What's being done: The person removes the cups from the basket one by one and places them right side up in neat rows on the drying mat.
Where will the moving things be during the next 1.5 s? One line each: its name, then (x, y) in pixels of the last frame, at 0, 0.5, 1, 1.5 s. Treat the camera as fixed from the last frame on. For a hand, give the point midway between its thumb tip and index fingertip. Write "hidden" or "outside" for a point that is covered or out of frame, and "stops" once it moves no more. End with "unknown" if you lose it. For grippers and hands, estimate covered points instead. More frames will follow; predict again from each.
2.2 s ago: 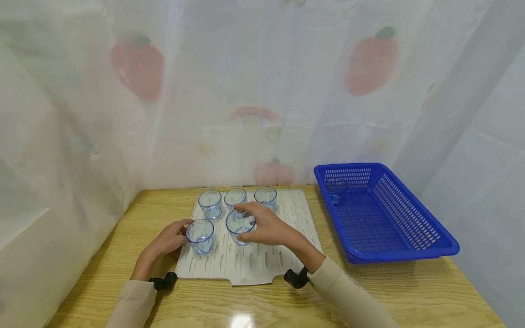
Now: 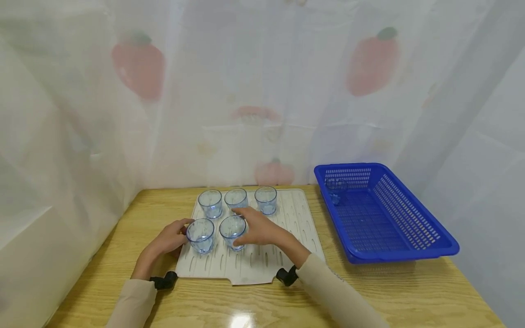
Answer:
right hand: (230, 228) (235, 218) (266, 195) (304, 165)

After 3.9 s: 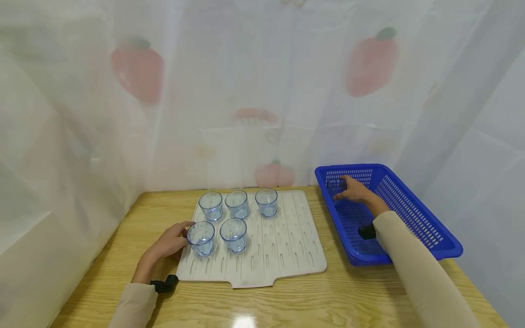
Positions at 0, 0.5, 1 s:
clear blue glass cup: (336, 189) (340, 188) (342, 179)
right hand: (338, 188) (341, 186) (344, 176)

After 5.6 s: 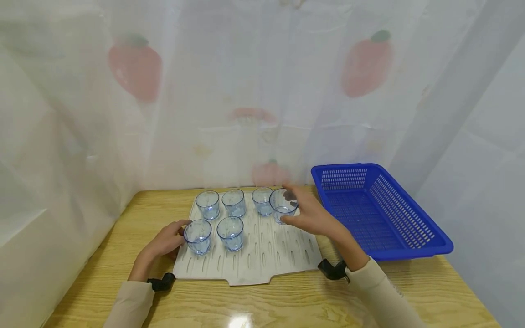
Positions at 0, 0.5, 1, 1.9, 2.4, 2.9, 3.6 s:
clear blue glass cup: (283, 205) (279, 212) (274, 219) (269, 228) stops
right hand: (281, 201) (275, 209) (271, 216) (265, 224) (264, 224) (264, 225) (274, 211)

